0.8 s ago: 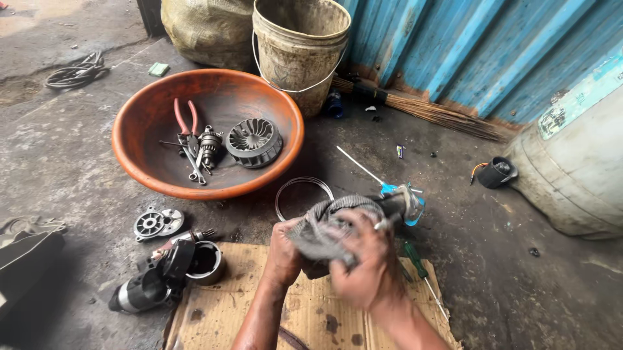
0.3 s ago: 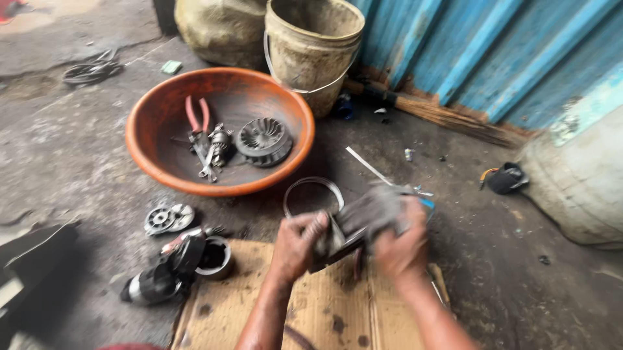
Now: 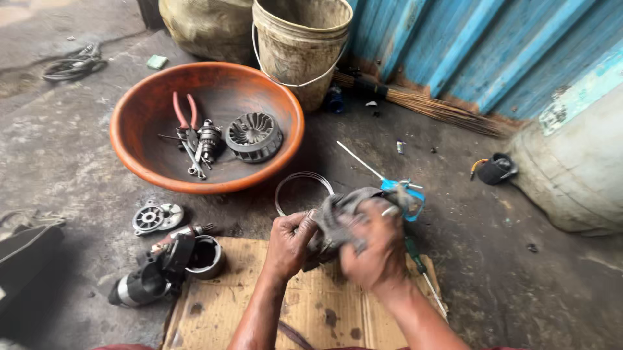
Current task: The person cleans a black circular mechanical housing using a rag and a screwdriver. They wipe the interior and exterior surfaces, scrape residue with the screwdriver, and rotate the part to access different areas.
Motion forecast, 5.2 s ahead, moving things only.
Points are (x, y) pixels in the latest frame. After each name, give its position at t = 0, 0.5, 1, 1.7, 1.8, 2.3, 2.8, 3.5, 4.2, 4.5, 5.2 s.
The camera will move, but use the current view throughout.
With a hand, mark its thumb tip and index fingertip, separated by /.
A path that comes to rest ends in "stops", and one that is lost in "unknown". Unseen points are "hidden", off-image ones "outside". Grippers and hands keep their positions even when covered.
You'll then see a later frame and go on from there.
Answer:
black circular housing: (341, 233) (345, 226) (352, 212) (344, 232) (343, 234) (339, 237) (339, 242) (337, 242) (330, 248) (332, 242) (327, 246)
grey rag: (350, 214) (374, 202) (342, 228) (342, 334) stops
small grey sandpaper piece: hidden hidden hidden (405, 266) (416, 257) (381, 222) (364, 214) hidden hidden hidden hidden
left hand: (313, 217)/(318, 232) (309, 219)/(317, 239) (308, 207)/(311, 227) (313, 217)/(321, 232) (315, 219)/(326, 228) (318, 227)/(333, 237) (321, 228)/(333, 242) (318, 225)/(328, 242) (324, 225)/(335, 243) (320, 221)/(332, 239) (323, 219)/(332, 238)
right hand: (361, 236)/(354, 215) (373, 223)/(381, 202) (350, 254)/(350, 227) (411, 272)/(414, 261) (417, 260)/(413, 254) (377, 224)/(381, 209) (368, 223)/(364, 218) (354, 219)/(348, 211) (352, 225)/(344, 217) (356, 224)/(348, 216) (359, 225)/(344, 219)

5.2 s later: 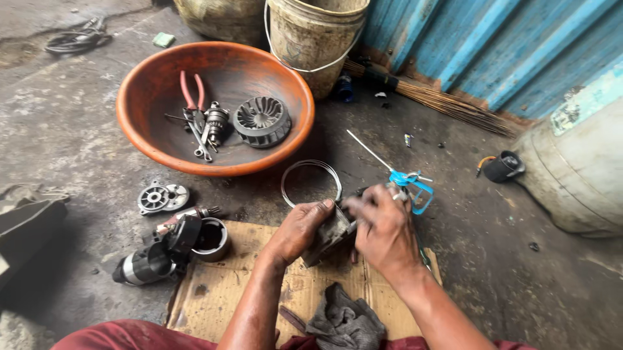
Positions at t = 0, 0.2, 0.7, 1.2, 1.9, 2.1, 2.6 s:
black circular housing: (337, 231) (339, 232) (349, 224) (339, 231) (342, 229) (349, 227) (351, 224)
right hand: (371, 212)/(357, 205) (362, 212)/(355, 204) (373, 202)/(375, 195) (367, 209)/(362, 206) (372, 211)/(368, 206) (384, 203)/(383, 197) (390, 202)/(388, 194)

